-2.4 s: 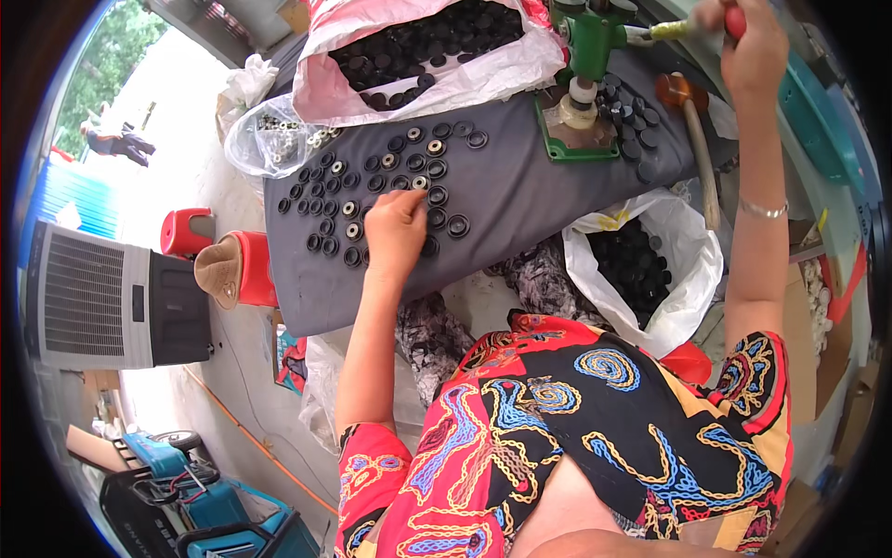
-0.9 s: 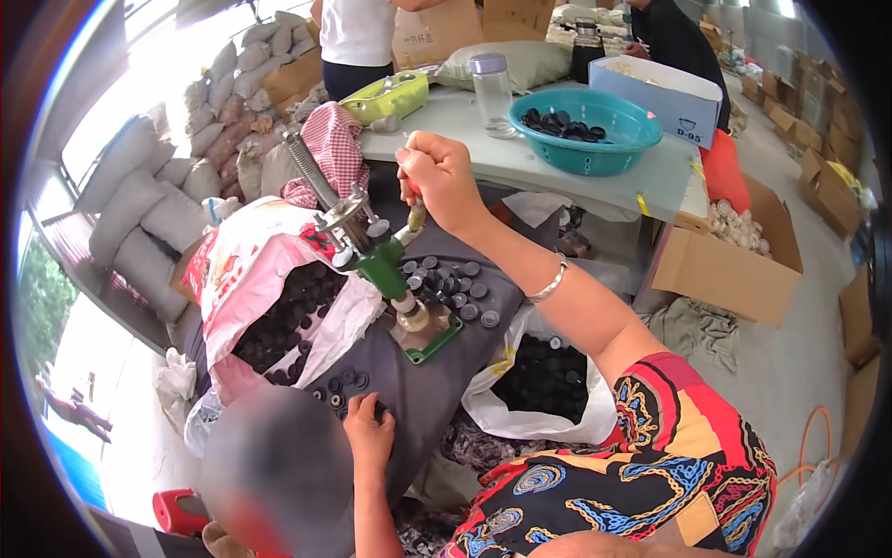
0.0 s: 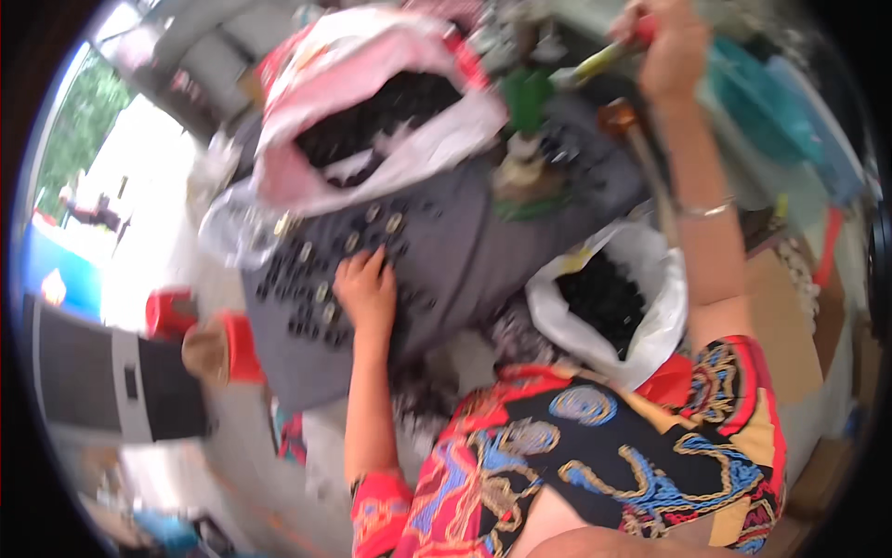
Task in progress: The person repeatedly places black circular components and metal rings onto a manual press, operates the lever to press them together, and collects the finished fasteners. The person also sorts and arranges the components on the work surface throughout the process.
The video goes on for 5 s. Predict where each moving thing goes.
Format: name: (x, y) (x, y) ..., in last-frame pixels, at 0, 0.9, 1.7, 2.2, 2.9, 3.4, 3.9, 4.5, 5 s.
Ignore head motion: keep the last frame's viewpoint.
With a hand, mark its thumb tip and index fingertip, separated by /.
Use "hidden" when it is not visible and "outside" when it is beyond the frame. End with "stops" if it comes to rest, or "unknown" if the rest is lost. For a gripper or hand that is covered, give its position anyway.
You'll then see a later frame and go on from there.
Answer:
press lever with red knob: (599, 61) (611, 62) (608, 75) (611, 129) (616, 84) (621, 77) (591, 72) (614, 65) (615, 65)
black round cap: (376, 259) (400, 248) (523, 162) hidden hidden hidden hidden hidden hidden
left hand: (388, 265)/(382, 248) (406, 260)/(399, 239) (532, 170)/(500, 129) (461, 212)/(457, 194) (438, 246)/(424, 223) (450, 235)/(449, 218) (459, 235)/(460, 208) (453, 234)/(455, 225) (403, 223)/(399, 209)
right hand: outside/(640, 17) outside/(642, 9) (679, 32)/(668, 52) (657, 178)/(650, 187) (678, 50)/(669, 73) (625, 11)/(628, 35) (607, 19)/(604, 41) (669, 21)/(657, 15) (683, 13)/(674, 26)

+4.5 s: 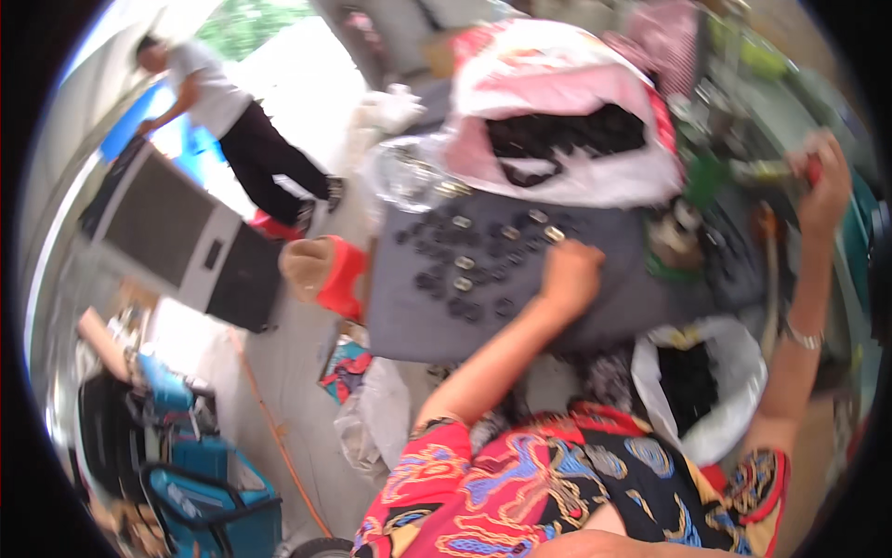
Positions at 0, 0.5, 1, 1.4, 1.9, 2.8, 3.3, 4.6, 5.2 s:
black round cap: hidden (549, 234) (545, 235) (550, 239) (554, 237) (652, 236) (666, 226) hidden hidden
black disc with metal ring: (555, 234) hidden hidden hidden hidden (656, 238) (670, 228) hidden hidden
left hand: (590, 268)/(594, 261) (549, 241)/(550, 227) (547, 239)/(547, 226) (550, 245)/(550, 230) (553, 244)/(555, 233) (653, 246)/(647, 207) (675, 237)/(664, 194) (577, 229)/(577, 219) (612, 276)/(613, 259)
right hand: (815, 146)/(808, 136) (827, 142)/(818, 152) (821, 133)/(809, 146) (822, 130)/(810, 145) (819, 147)/(815, 151) (814, 125)/(804, 142) (822, 153)/(813, 170) (821, 164)/(815, 180) (815, 156)/(803, 158)

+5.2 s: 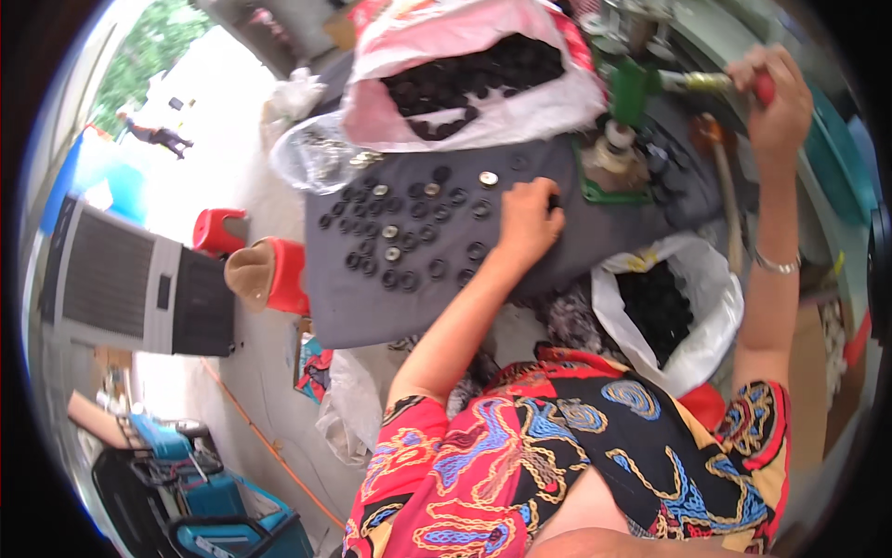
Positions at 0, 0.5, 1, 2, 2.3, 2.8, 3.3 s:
press lever with red knob: (707, 82) (711, 85) (708, 83) (708, 76) (711, 79) (706, 137) (708, 96)
black round cap: (553, 202) (536, 211) (489, 177) (596, 155) (607, 151) hidden hidden
black disc with metal ring: (488, 179) (488, 179) (497, 177) (616, 154) (624, 148) hidden hidden
left hand: (555, 210)/(553, 191) (537, 223)/(542, 210) (489, 182)/(486, 167) (601, 169)/(586, 126) (615, 160)/(595, 116) (609, 170)/(597, 130) (398, 237)/(397, 226)
right hand: (768, 60)/(753, 62) (780, 57)/(767, 73) (778, 54)/(767, 71) (758, 19)/(749, 33) (767, 31)/(757, 45) (738, 204)/(730, 212) (771, 90)/(759, 102)

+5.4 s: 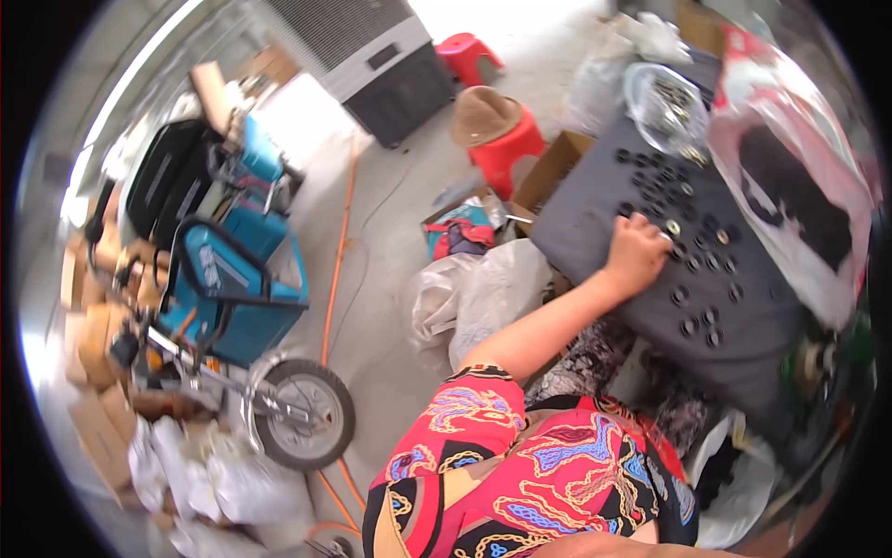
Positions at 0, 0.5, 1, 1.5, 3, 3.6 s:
black round cap: hidden (654, 226) (671, 235) (805, 345) hidden hidden
left hand: (665, 255)/(666, 253) (659, 252)/(657, 247) (665, 245)/(669, 225) (797, 352)/(819, 321) (667, 259)/(670, 258) (659, 264)/(667, 251)

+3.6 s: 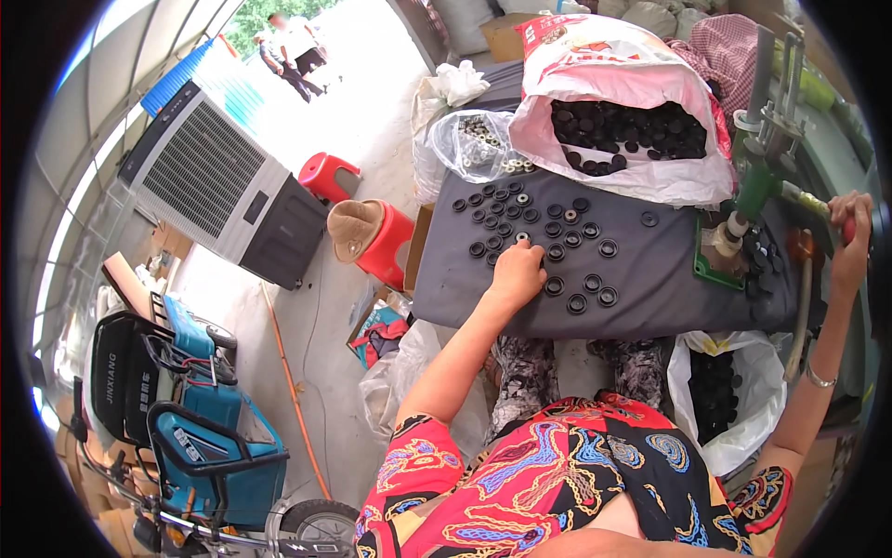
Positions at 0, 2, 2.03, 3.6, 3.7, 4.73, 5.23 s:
black disc with metal ring: (523, 239) (679, 236) (695, 238) hidden hidden hidden hidden
left hand: (539, 270)/(541, 255) (671, 247)/(668, 213) (687, 249)/(684, 214) (608, 264)/(599, 235) (611, 268)/(602, 237) (607, 218)/(608, 216) (558, 225)/(554, 210)

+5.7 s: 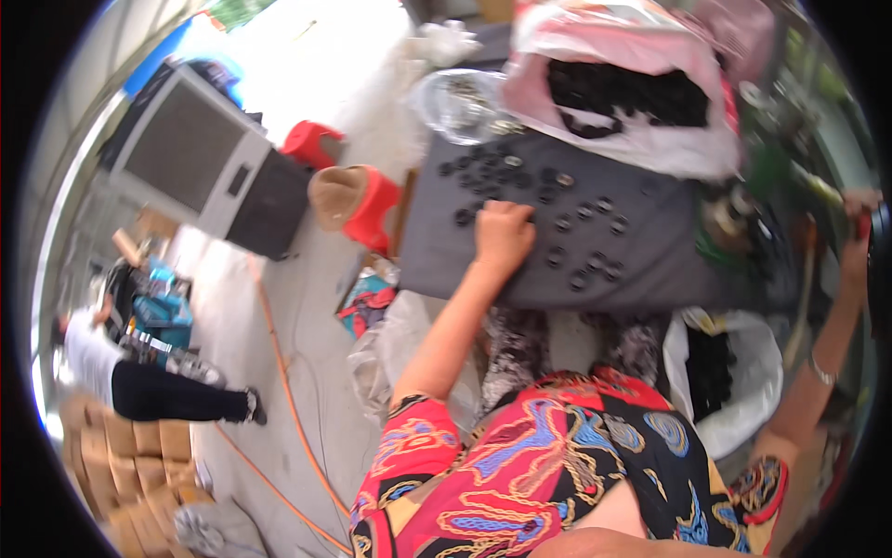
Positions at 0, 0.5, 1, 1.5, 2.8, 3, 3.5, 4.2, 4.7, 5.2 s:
press lever with red knob: (822, 188) (826, 191) (832, 198) (829, 198) (833, 188) (827, 194) (814, 223) (826, 194) (822, 182) (820, 181)
black round cap: (530, 218) (558, 178) (565, 184) (565, 193) (730, 212) (729, 213) hidden hidden hidden hidden
left hand: (527, 221)/(528, 210) (560, 183)/(562, 168) (564, 189)/(568, 174) (568, 199)/(573, 183) (730, 220)/(728, 164) (730, 220)/(724, 164) (604, 175)/(601, 151) (503, 185)/(504, 174) (520, 227)/(522, 213) (513, 198)/(512, 183)

